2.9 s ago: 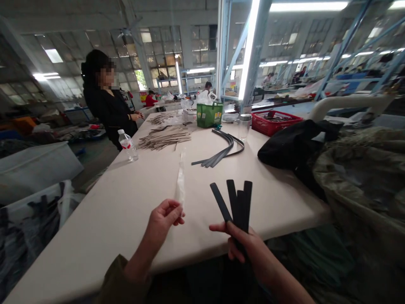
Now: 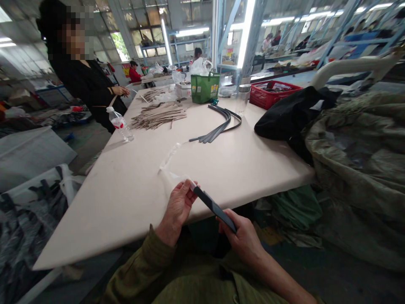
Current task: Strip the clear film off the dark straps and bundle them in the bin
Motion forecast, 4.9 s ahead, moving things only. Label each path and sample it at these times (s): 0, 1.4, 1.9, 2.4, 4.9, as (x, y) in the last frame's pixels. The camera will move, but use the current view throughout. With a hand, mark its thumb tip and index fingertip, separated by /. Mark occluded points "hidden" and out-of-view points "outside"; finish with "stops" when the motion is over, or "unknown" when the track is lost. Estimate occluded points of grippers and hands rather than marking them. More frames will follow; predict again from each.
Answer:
bunch of dark straps: (221, 215) hidden hidden hidden (282, 216)
dark strap: (212, 207) (217, 219) (214, 212) (208, 208) (210, 196)
clear film sleeve: (167, 171) (183, 179) (193, 187) (199, 195) (210, 196)
left hand: (189, 180)/(188, 184) (216, 217)/(217, 219) (225, 227)/(227, 226) (231, 235)/(233, 237) (220, 204)/(219, 198)

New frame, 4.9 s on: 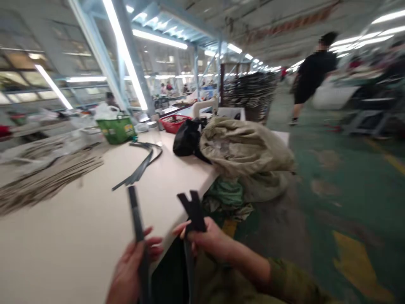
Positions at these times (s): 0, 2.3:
bunch of dark straps: (195, 215) (166, 198)
right hand: (184, 238)/(174, 236) (154, 210)/(156, 211)

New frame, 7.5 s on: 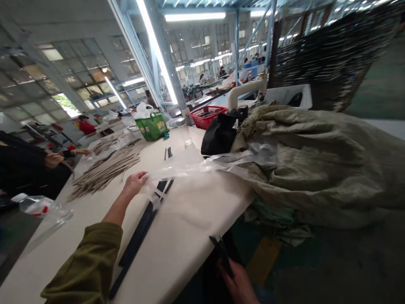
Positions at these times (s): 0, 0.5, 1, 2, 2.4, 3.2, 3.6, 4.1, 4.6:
bunch of dark straps: (223, 256) (227, 254) (223, 256) (213, 194) (220, 187) (170, 238) (177, 256) (190, 260) outside
bunch of clear film sleeves: (193, 169) (159, 187) (160, 190) (127, 205) stops
clear film sleeve: hidden hidden hidden hidden (183, 193) (154, 281) (92, 258) outside (127, 258)
left hand: (148, 177)/(149, 174) (109, 202)/(110, 200) (135, 183)/(133, 185) (187, 193)/(188, 193) (150, 201)/(151, 195) outside/(123, 288) outside outside (135, 274)/(140, 275)
right hand: (219, 264)/(217, 271) (218, 261)/(217, 266) (217, 264)/(216, 271) (205, 184)/(198, 190) (206, 185)/(207, 188) (151, 262)/(155, 270) (162, 285)/(182, 287) (178, 283)/(178, 285) outside

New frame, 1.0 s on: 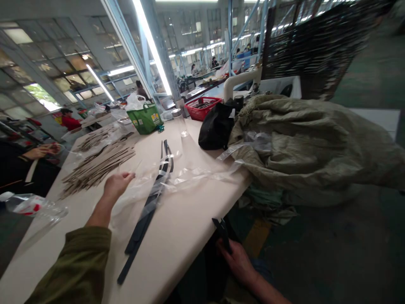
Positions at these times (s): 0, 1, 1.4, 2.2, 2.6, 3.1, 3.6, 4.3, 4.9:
bunch of dark straps: (224, 236) (214, 181) (222, 174) (178, 222) (185, 238) (197, 240) (193, 278) (193, 277) (229, 280)
bunch of clear film sleeves: (161, 182) (129, 197) stops
dark strap: hidden hidden hidden hidden hidden hidden (176, 271) (174, 271) (189, 285)
clear film sleeve: hidden hidden (185, 182) (166, 260) (105, 244) outside (136, 244) (135, 250) (128, 258)
left hand: (135, 175)/(133, 178) (190, 181)/(190, 181) (152, 191)/(153, 186) (140, 291)/(137, 269) (183, 286)/(186, 283) outside (146, 257)/(150, 258) (149, 268)/(154, 262) (164, 278)/(169, 273)
right hand: (219, 244)/(218, 250) (207, 172)/(200, 178) (208, 172)/(209, 175) (162, 243)/(165, 252) (173, 264)/(191, 264) (188, 260)/(186, 263) (185, 296)/outside (186, 295)/outside (211, 302)/outside

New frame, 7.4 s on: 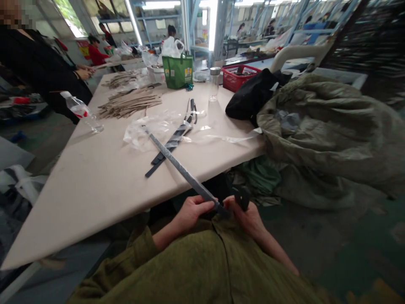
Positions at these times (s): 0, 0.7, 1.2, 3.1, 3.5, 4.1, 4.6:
bunch of dark straps: (242, 201) (271, 219) (244, 170) hidden (187, 180) (187, 199) (196, 191)
dark strap: (190, 179) (203, 197) (193, 217) outside hidden hidden hidden
clear film sleeve: (182, 171) (203, 197) (193, 217) outside hidden hidden hidden
left hand: (216, 204)/(218, 202) (165, 148)/(172, 147) (200, 176)/(206, 175) outside (0, 206)/outside (157, 167)/(160, 167) (172, 147)/(173, 148)
right hand: (228, 200)/(224, 205) (245, 223)/(239, 225) (229, 175)/(220, 175) unknown

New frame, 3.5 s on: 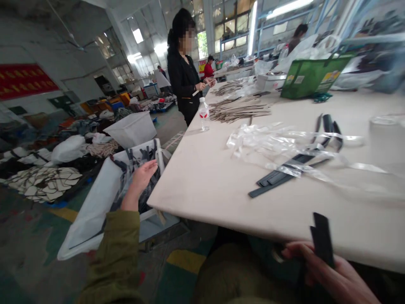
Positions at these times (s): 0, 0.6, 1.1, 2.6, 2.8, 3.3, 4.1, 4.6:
bunch of dark straps: (323, 245) (307, 269) (336, 274) (378, 271) (372, 293) (350, 291) (349, 285) (351, 288)
clear film sleeve: hidden hidden (298, 169) (297, 197) (299, 200) (312, 204) (320, 204) (323, 203)
left hand: (156, 167)/(155, 163) (276, 199)/(276, 199) (286, 176)/(285, 176) (327, 244)/(310, 241) (335, 238)/(319, 231) (345, 236)/(331, 235) (357, 246)/(341, 241) (363, 257)/(345, 250)
right hand: (293, 246)/(281, 251) (293, 270)/(275, 272) (321, 273)/(293, 269) (361, 264)/(326, 275) (365, 294)/outside (341, 294)/outside (345, 295)/outside (348, 295)/outside

